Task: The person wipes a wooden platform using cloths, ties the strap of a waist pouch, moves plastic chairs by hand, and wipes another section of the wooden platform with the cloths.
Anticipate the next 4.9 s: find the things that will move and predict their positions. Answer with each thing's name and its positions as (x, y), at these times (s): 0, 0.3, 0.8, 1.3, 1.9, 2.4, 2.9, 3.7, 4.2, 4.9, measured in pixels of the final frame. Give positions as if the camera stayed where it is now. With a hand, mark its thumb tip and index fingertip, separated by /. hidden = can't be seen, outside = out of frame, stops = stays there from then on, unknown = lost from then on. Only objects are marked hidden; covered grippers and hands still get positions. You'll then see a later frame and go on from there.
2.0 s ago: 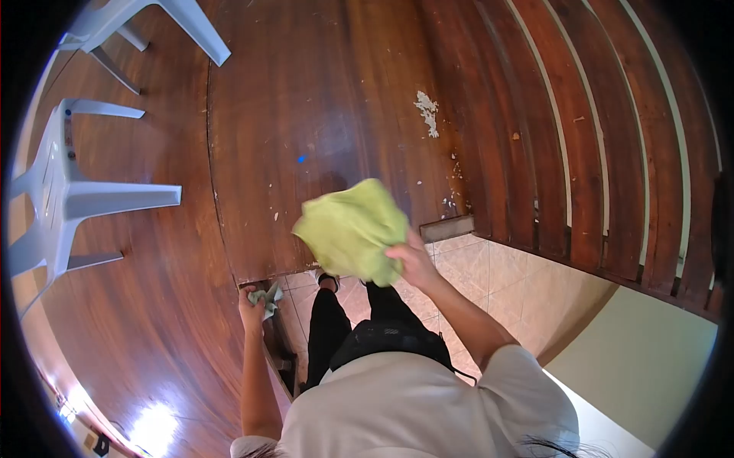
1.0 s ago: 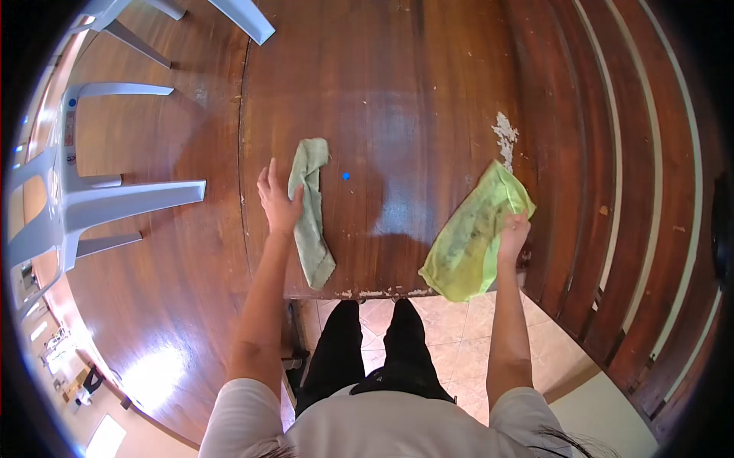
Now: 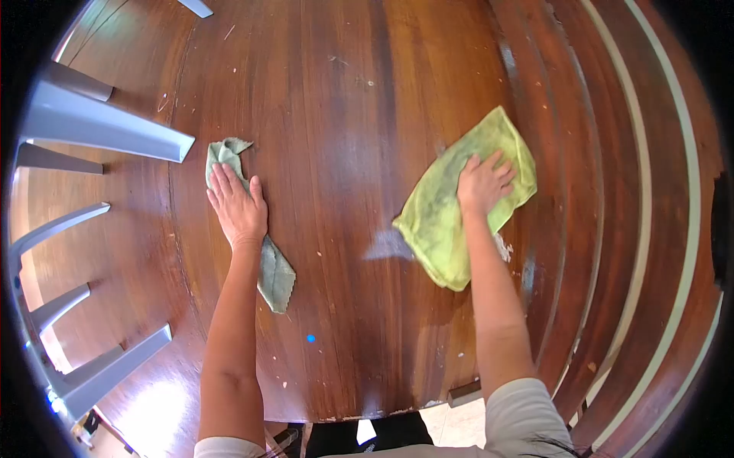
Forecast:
yellow-green cloth: (461, 200) (461, 115) (423, 29) (239, 50) (301, 30) (467, 50) (264, 89) (244, 392) (263, 365) (429, 121)
small grey-green cloth: (249, 223) (240, 178) (233, 146) (232, 147) (233, 145) (232, 147) (244, 173) (270, 434) (195, 354) (203, 254)
left hand: (252, 175)/(222, 162) (251, 134)/(219, 123) (245, 111)/(213, 106) (244, 111)/(214, 106) (245, 112)/(213, 105) (244, 110)/(211, 105) (228, 138)/(221, 116) (260, 447)/(260, 447) (176, 357)/(178, 360) (198, 275)/(193, 263)
right hand: (478, 153)/(504, 150) (471, 69)/(494, 68) (410, 3)/outside (202, 52)/(206, 34) (288, 5)/outside (473, 25)/(495, 30) (237, 82)/(238, 64) (258, 408)/(238, 403) (238, 364)/(243, 355) (441, 88)/(467, 78)

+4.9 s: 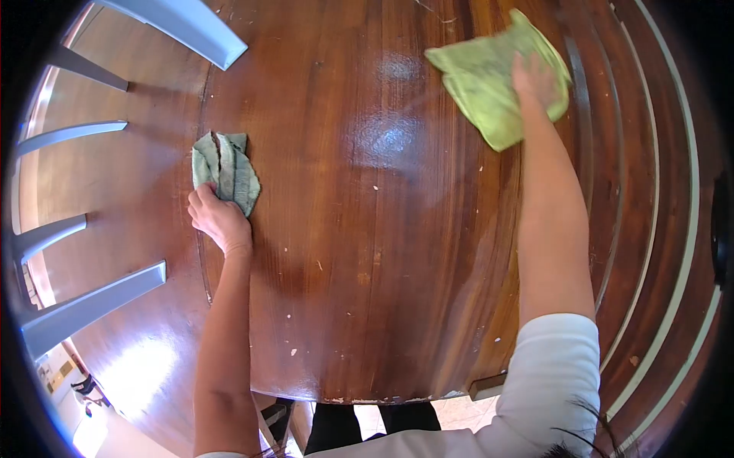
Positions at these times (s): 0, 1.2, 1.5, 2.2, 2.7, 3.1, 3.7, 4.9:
yellow-green cloth: (499, 82) (548, 238) (382, 190) (544, 291) (311, 309) (374, 338) (521, 338) (506, 364)
small grey-green cloth: (226, 174) (507, 237) (292, 170) (518, 292) (248, 320) (328, 347) (503, 339) (528, 343)
left hand: (215, 199)/(211, 184) (502, 253)/(512, 230) (292, 189)/(289, 158) (508, 319)/(522, 297) (252, 328)/(241, 306) (344, 354)/(325, 335) (489, 358)/(506, 346) (517, 361)/(527, 358)
right hand: (516, 51)/(539, 50) (552, 212)/(573, 207) (337, 181)/(350, 154) (544, 288)/(564, 274) (280, 333)/(282, 312) (370, 355)/(373, 334) (499, 344)/(518, 338) (510, 361)/(533, 355)

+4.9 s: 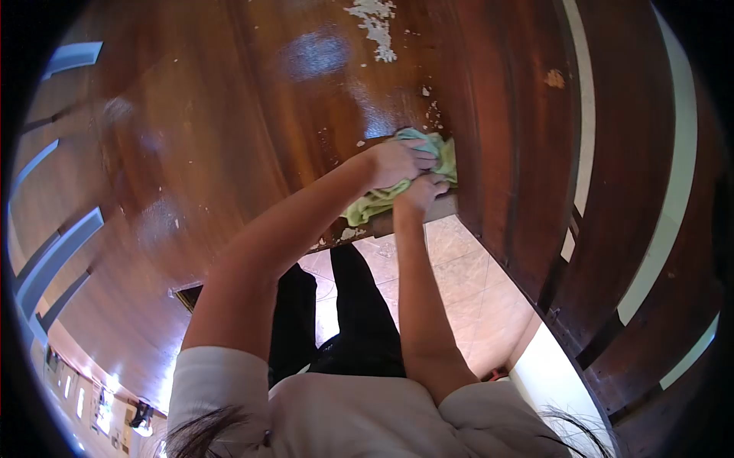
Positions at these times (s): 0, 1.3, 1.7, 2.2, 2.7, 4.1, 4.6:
yellow-green cloth: (401, 183) outside outside hidden hidden outside (110, 112)
small grey-green cloth: (417, 149) (192, 19) (186, 1) outside outside outside (104, 160)
left hand: (409, 174)/(429, 171) outside outside outside outside outside (102, 137)/(96, 130)
right hand: (406, 179)/(440, 168) outside unknown

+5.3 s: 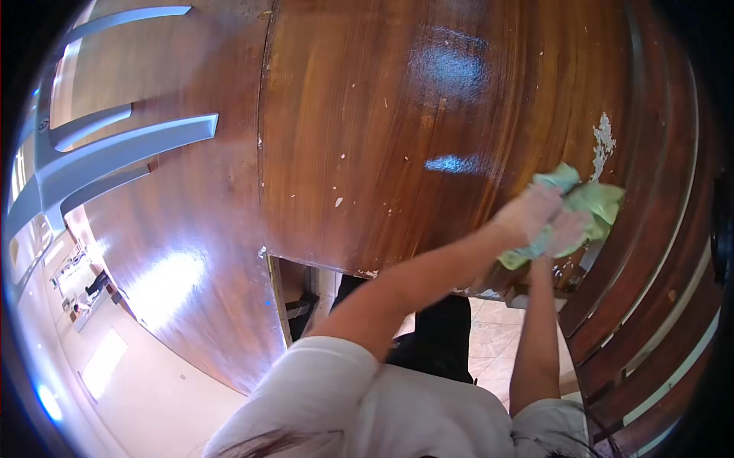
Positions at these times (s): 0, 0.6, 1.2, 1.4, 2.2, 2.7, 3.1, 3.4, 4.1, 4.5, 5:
yellow-green cloth: (579, 215) (300, 225) (519, 264) (449, 33) (441, 20) (441, 22) (441, 24) (430, 109) (373, 237) stops
small grey-green cloth: (547, 200) (268, 251) (499, 216) (391, 43) (337, 238) stops
small thin wire pin: hidden hidden hidden hidden hidden hidden (308, 30) (294, 92) (293, 390) (272, 419) outside
left hand: (541, 219)/(553, 195) (291, 239)/(288, 226) (512, 255)/(530, 229) (394, 64)/(376, 13) outside outside (304, 21)/(300, 26) (315, 139)/(317, 136) (276, 397)/(291, 390) (262, 447)/(277, 437) outside
right hand: (550, 205)/(567, 199) (307, 257)/(300, 237) (510, 257)/(527, 239) (423, 56)/(448, 24) (406, 35)/(430, 12) unknown

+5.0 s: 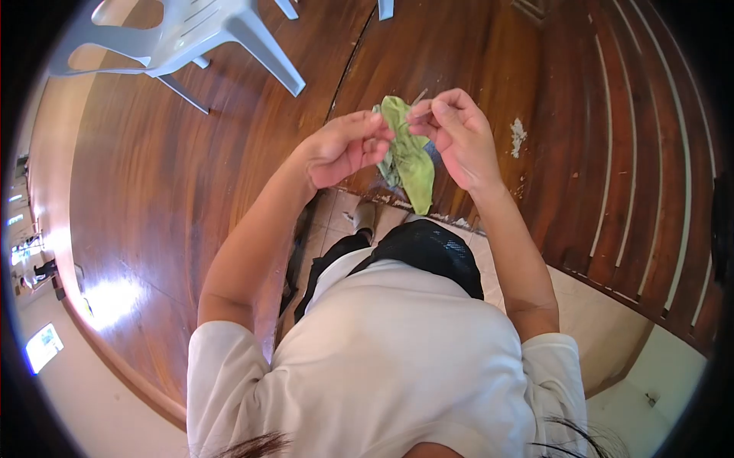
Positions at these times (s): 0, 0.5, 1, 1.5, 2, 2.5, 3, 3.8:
small thin wire pin: (417, 100) (528, 152) (513, 156) (444, 201) (380, 242) (331, 272) (343, 276) (331, 261)
left hand: (375, 114)/(384, 123) (350, 205)/(359, 195) (356, 236)/(358, 227) (337, 217)/(341, 210) (345, 278)/(346, 271) (342, 281)/(342, 281) (337, 283)/(336, 282) (331, 266)/(332, 264)
right hand: (441, 101)/(434, 103) (535, 158)/(531, 159) (527, 146)/(525, 147) (527, 159)/(526, 160) (475, 143)/(476, 144) (320, 263)/(321, 263) (333, 270)/(336, 270) (326, 258)/(329, 258)

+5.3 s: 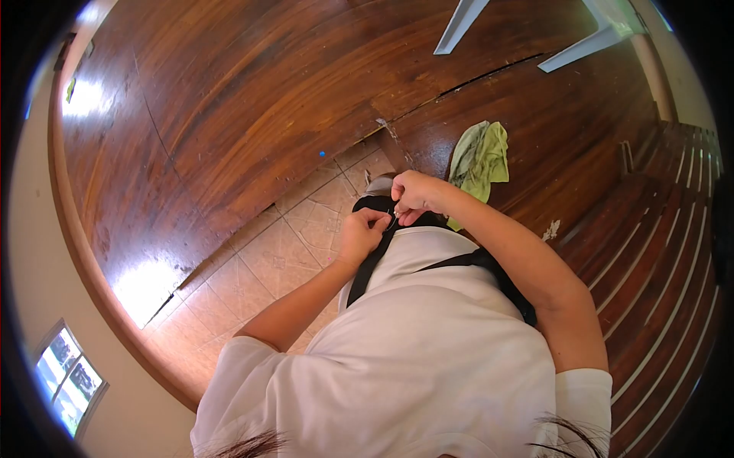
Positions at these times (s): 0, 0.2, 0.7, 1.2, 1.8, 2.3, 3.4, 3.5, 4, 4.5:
white plastic chair: (462, 21) (462, 21) (462, 21) (462, 21) (462, 21) outside outside outside outside outside
white plastic chair: (606, 23) (606, 23) (606, 23) (606, 23) (606, 23) (606, 23) outside outside outside outside
left hand: (387, 216)/(385, 214) (392, 218)/(390, 215) (395, 216)/(395, 214) (386, 179)/(380, 183) outside outside outside outside outside outside
right hand: (397, 207)/(393, 197) (397, 206)/(395, 194) (399, 204)/(395, 189) (426, 155)/(424, 147) (509, 196)/(513, 196) (503, 227)/(505, 226) (621, 39)/(611, 43) (618, 33)/(604, 35) outside outside

